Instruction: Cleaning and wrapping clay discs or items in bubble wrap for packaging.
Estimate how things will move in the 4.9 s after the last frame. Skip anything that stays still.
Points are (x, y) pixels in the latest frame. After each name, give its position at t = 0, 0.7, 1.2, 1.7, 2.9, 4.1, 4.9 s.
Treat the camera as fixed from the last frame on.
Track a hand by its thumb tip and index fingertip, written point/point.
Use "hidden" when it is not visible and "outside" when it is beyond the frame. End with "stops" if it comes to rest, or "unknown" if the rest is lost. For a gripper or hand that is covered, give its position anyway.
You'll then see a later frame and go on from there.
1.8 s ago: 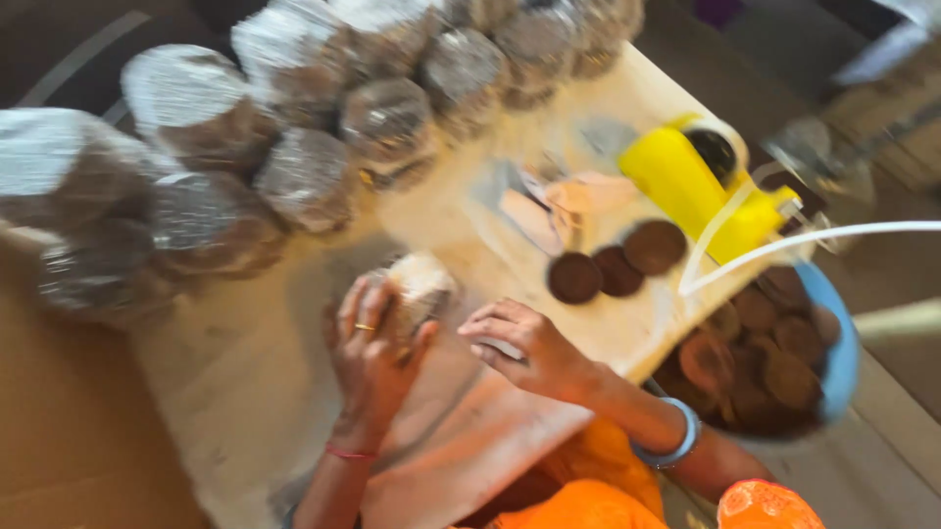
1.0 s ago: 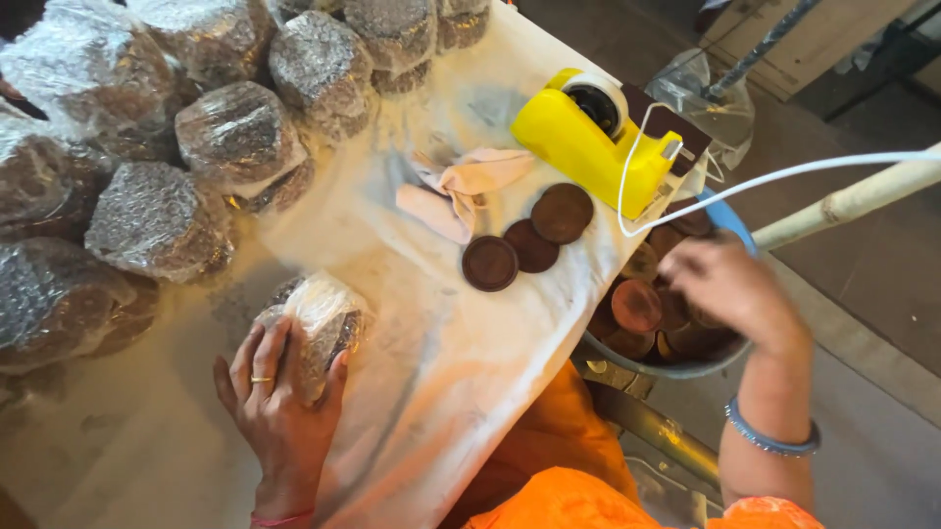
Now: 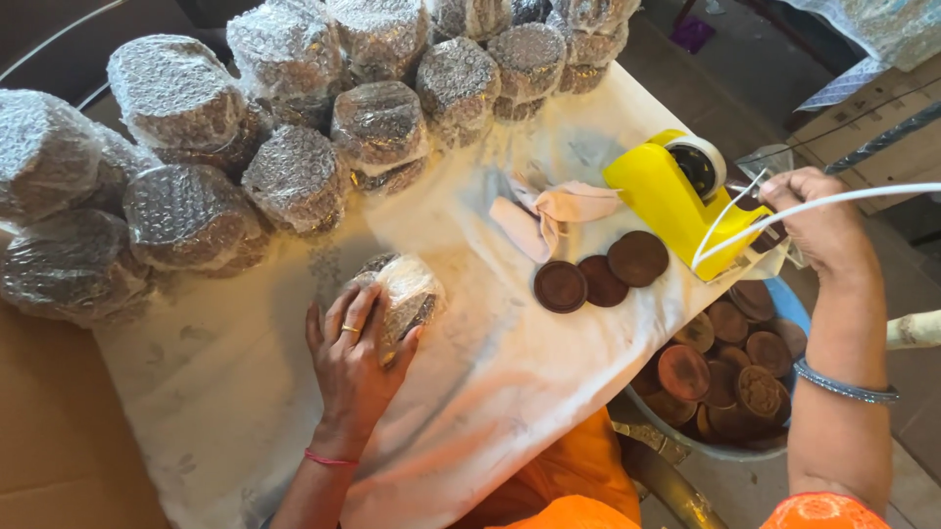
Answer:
bubble-wrapped clay item: (398, 300) (399, 293) (383, 294) (370, 301) (369, 309) (373, 300) (380, 299)
left hand: (413, 331)/(383, 296) (410, 327)/(385, 291) (401, 324)/(371, 291) (399, 330)/(364, 295) (397, 325)/(364, 302) (401, 331)/(363, 302) (337, 308)/(336, 295)
right hand: (764, 191)/(762, 197) (770, 235)/(769, 241) (698, 336)/(698, 338) (375, 275)/(382, 279) (344, 286)/(351, 266) (407, 277)/(401, 224) (393, 323)/(392, 254)

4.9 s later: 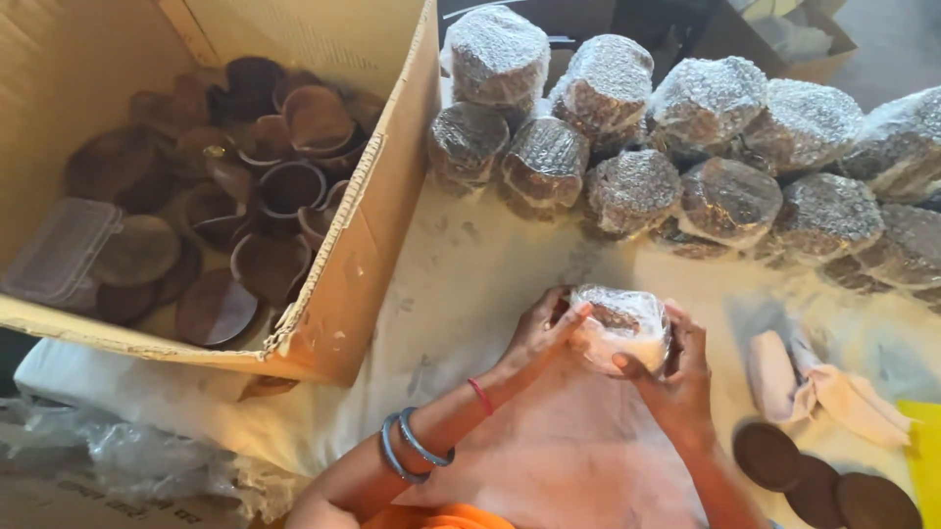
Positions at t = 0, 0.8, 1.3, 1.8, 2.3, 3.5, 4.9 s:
bubble-wrapped clay item: (619, 329) (586, 306) (597, 314) (596, 315) (645, 300) outside (932, 211)
left hand: (583, 306)/(580, 296) (557, 311)/(551, 253) (567, 298)/(580, 269) (562, 287)/(581, 281) (563, 289)/(581, 276) (577, 320)/(589, 323) (577, 318)/(588, 322)
right hand: (620, 355)/(664, 307) (640, 342)/(658, 292) (629, 332)/(624, 310) (638, 329)/(633, 306) (698, 322)/(699, 307) outside (882, 208)/outside

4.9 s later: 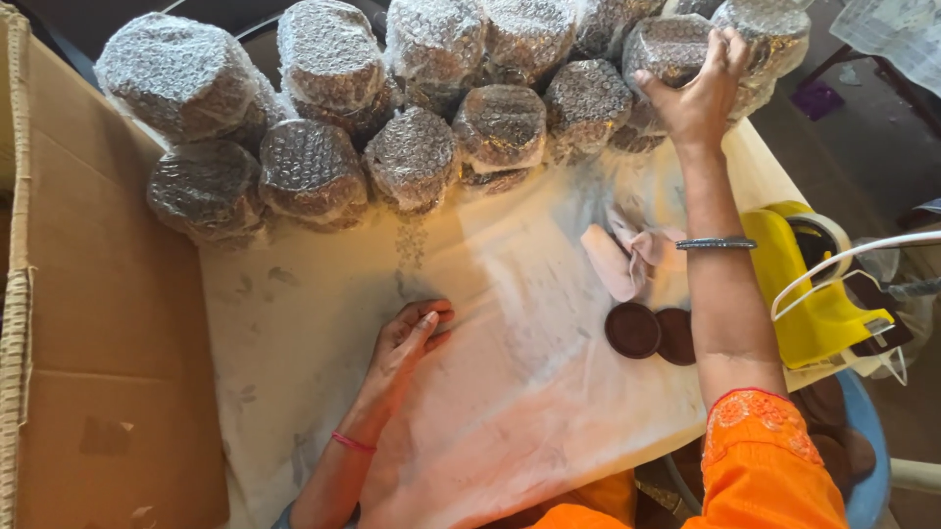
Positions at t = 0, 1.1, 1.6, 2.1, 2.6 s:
pale pink cloth: (628, 260) (419, 352) (332, 339) (288, 517) (322, 421)
left hand: (429, 315)/(445, 308) (452, 445)/(460, 434) outside outside outside
right hand: (634, 71)/(717, 26) (436, 357)/(410, 317) (366, 333)/(334, 292) (335, 481)/(295, 455) (335, 397)/(311, 360)

